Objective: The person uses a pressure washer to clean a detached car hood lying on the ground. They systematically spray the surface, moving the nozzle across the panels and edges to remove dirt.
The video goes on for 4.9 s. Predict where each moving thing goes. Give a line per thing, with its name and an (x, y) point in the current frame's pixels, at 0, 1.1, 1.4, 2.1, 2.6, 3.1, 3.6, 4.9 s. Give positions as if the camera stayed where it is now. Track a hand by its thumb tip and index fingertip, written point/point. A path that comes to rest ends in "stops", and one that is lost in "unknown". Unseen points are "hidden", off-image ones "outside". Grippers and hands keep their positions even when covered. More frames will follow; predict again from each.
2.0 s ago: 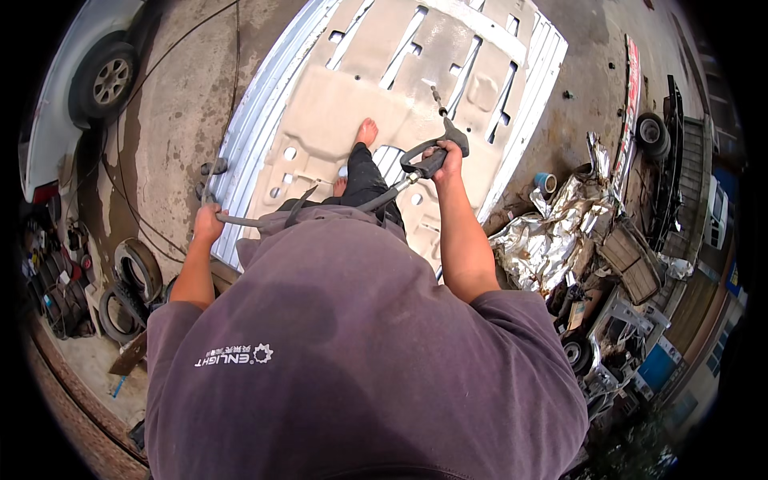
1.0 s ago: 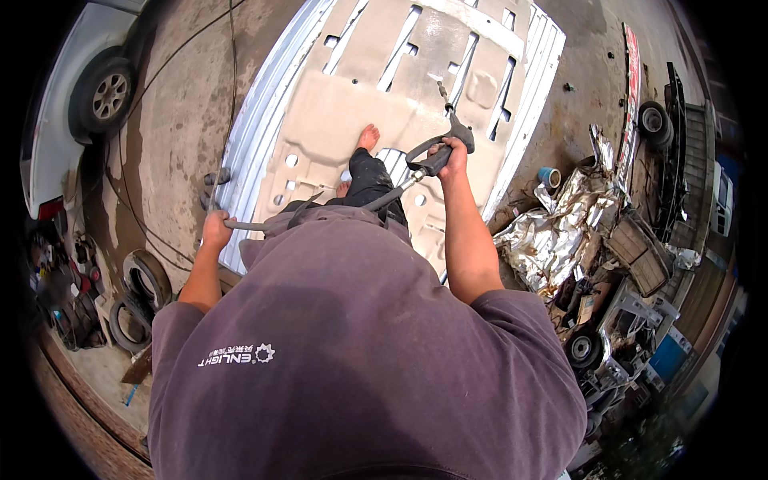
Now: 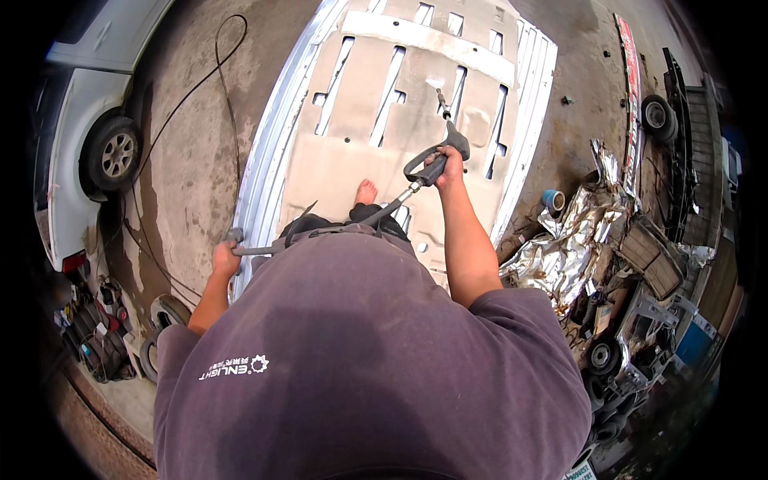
black pressure washer spray gun: (451, 143) (423, 121) (416, 120) (407, 118) (408, 115) (406, 124) (398, 126) (438, 121)
long black pressure hose: (252, 251) (230, 233) (227, 236) (227, 242) (225, 240) (225, 243) (224, 247) (225, 232)
left hand: (242, 248)/(235, 252) (219, 241)/(219, 237) (217, 243)/(219, 238) (216, 250)/(216, 248) (214, 247)/(214, 246) (213, 250)/(213, 250) (214, 252)/(215, 254) (220, 236)/(217, 234)
right hand: (441, 147)/(442, 151) (415, 123)/(415, 126) (408, 121)/(407, 125) (399, 122)/(400, 125) (399, 119)/(401, 122) (397, 127)/(398, 131) (391, 126)/(392, 129) (423, 127)/(423, 130)

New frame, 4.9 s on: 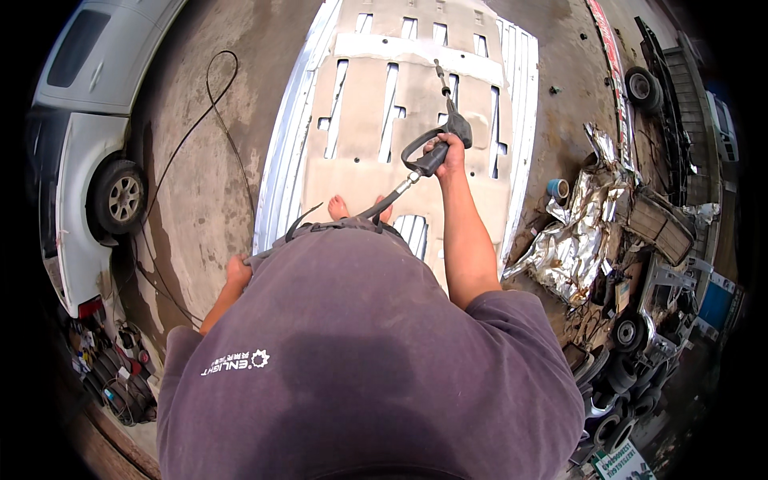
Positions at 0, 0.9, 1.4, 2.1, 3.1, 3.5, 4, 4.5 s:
black pressure washer spray gun: (454, 127) (463, 153) (445, 141) (425, 136) (392, 180) (366, 187) (347, 206) (337, 212)
long black pressure hose: (257, 258) (245, 230) (238, 232) (250, 182) stops
left hand: (252, 263)/(249, 261) (254, 249)/(248, 247) (254, 250)/(251, 251) (364, 181)/(364, 150) (362, 217)/(349, 210) (332, 225)/(326, 212) (315, 244)/(312, 232) (305, 256)/(298, 244)
right hand: (441, 134)/(442, 136) (453, 154)/(451, 157) (434, 142)/(432, 146) (411, 139)/(409, 142) (384, 188)/(379, 192) (391, 164)/(390, 165) (371, 184)/(366, 183) (356, 191)/(356, 191)

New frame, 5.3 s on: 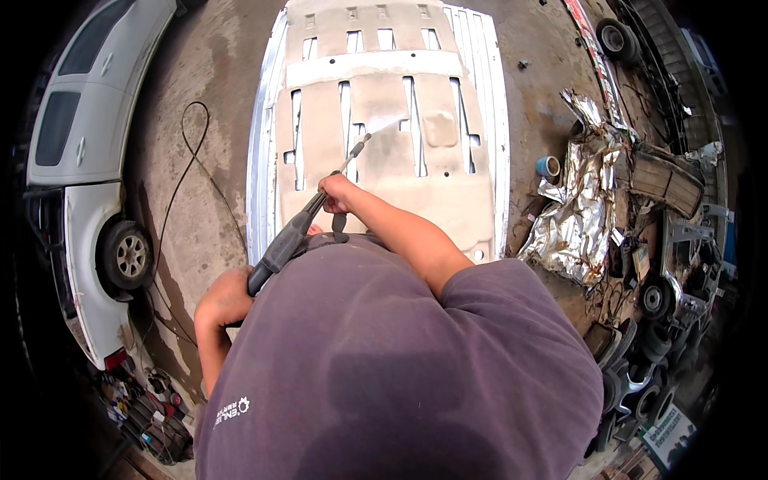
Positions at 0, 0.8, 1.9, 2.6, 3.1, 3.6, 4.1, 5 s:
black pressure washer spray gun: (295, 233) (333, 199) (356, 135) (442, 105) (455, 131) (458, 126) (459, 128) (429, 73)
left hand: (269, 302)/(257, 286) (282, 234)/(277, 221) (322, 157)/(312, 152) (441, 119)/(429, 113) (452, 118)/(445, 117) (456, 111)/(451, 113) (456, 109)/(450, 113) (412, 52)/(406, 53)
right hand: (320, 190)/(326, 188) (371, 171)/(373, 176) (380, 113)/(386, 115) (445, 92)/(449, 94) (464, 136)/(468, 138) (466, 128)/(465, 133) (462, 138)/(460, 142) (445, 77)/(447, 79)

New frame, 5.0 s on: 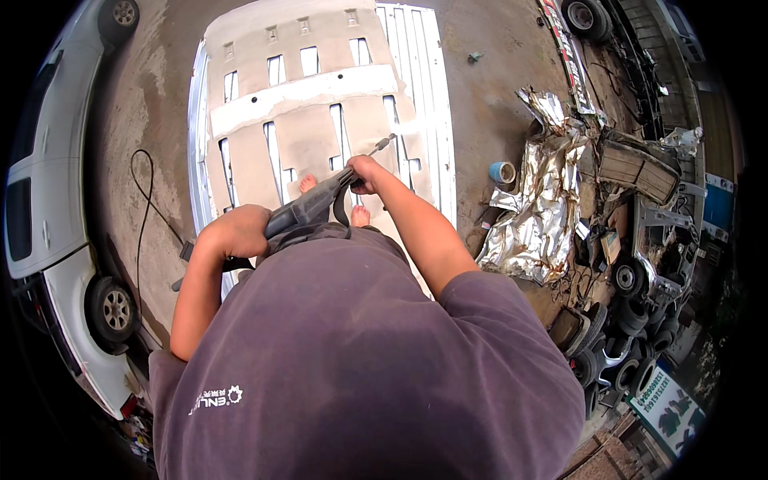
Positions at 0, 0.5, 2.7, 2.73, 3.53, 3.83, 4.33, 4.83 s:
black pressure washer spray gun: (311, 206) (255, 203) (158, 213) (155, 210) (128, 176) (121, 151) (121, 101) (121, 78)
left hand: (264, 250)/(263, 237) (212, 255)/(205, 246) (129, 258)/(128, 260) (126, 256)/(126, 257) (93, 210)/(95, 214) (86, 180)/(87, 185) (87, 117)/(87, 124) (92, 87)/(91, 95)
right hand: (346, 166)/(348, 171) (277, 162)/(279, 166) (169, 187)/(172, 185) (167, 185)/(170, 183) (147, 152)/(148, 151) (141, 131)/(142, 132) (142, 90)/(143, 89) (142, 66)/(144, 63)

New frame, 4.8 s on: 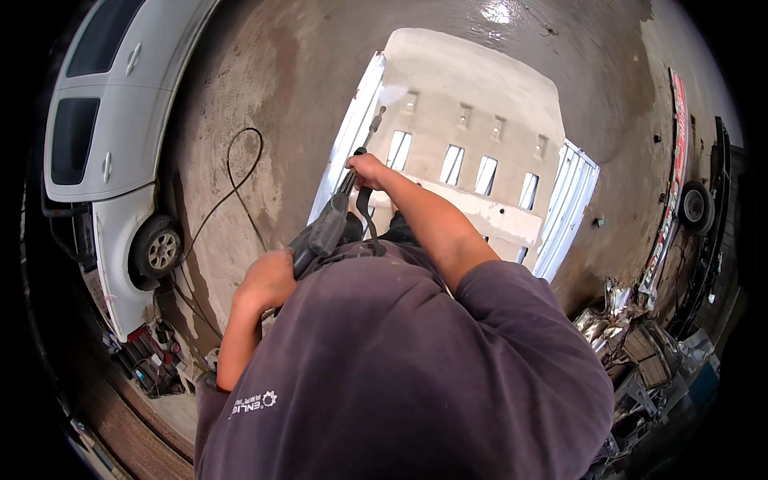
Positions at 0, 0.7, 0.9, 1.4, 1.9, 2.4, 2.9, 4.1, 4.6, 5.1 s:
black pressure washer spray gun: (330, 220) (376, 176) (383, 175) (398, 146) (392, 127) (414, 82) (407, 93) (397, 109) (417, 117) (426, 110)
long black pressure hose: (260, 238) (260, 238) (260, 238) (260, 238) (292, 295) (261, 262) (264, 251) (242, 270) (244, 265) (249, 266)
left hand: (304, 281)/(290, 268) (346, 234)/(337, 227) (358, 219)/(350, 218) (360, 228)/(343, 200) (333, 285)/(334, 282) (340, 252)/(341, 251) (326, 229)/(329, 218) (298, 256)/(295, 254) (283, 258)/(279, 255) (288, 265)/(283, 260)
right hand: (346, 163)/(354, 167) (364, 195)/(359, 193) (362, 196)/(356, 195) (383, 150)/(385, 151) (382, 131)/(385, 133) (413, 96)/(417, 97) (401, 107)/(407, 110) (402, 132)/(412, 127) (415, 139)/(425, 134) (424, 129)/(431, 128)

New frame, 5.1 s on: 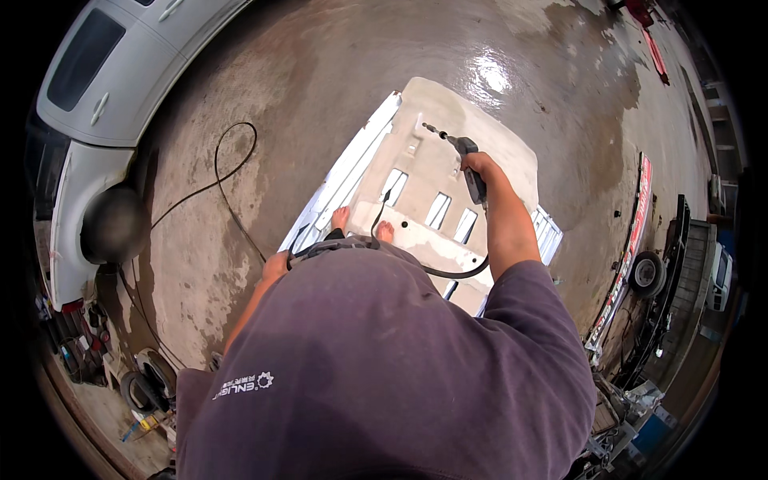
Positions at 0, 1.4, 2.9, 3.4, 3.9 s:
black pressure washer spray gun: (466, 151) (467, 141) (526, 213) (487, 205) (520, 281)
long black pressure hose: (262, 256) (281, 258) (262, 248) (248, 235) (229, 207)
left hand: (299, 266)/(291, 260) (294, 286)/(287, 278) (301, 252)/(295, 249) (301, 243)/(299, 236) (315, 230)/(311, 220)
right hand: (461, 166)/(464, 167) (461, 151)/(463, 155) (518, 223)/(517, 226) (481, 228)/(483, 225) (500, 292)/(501, 294)

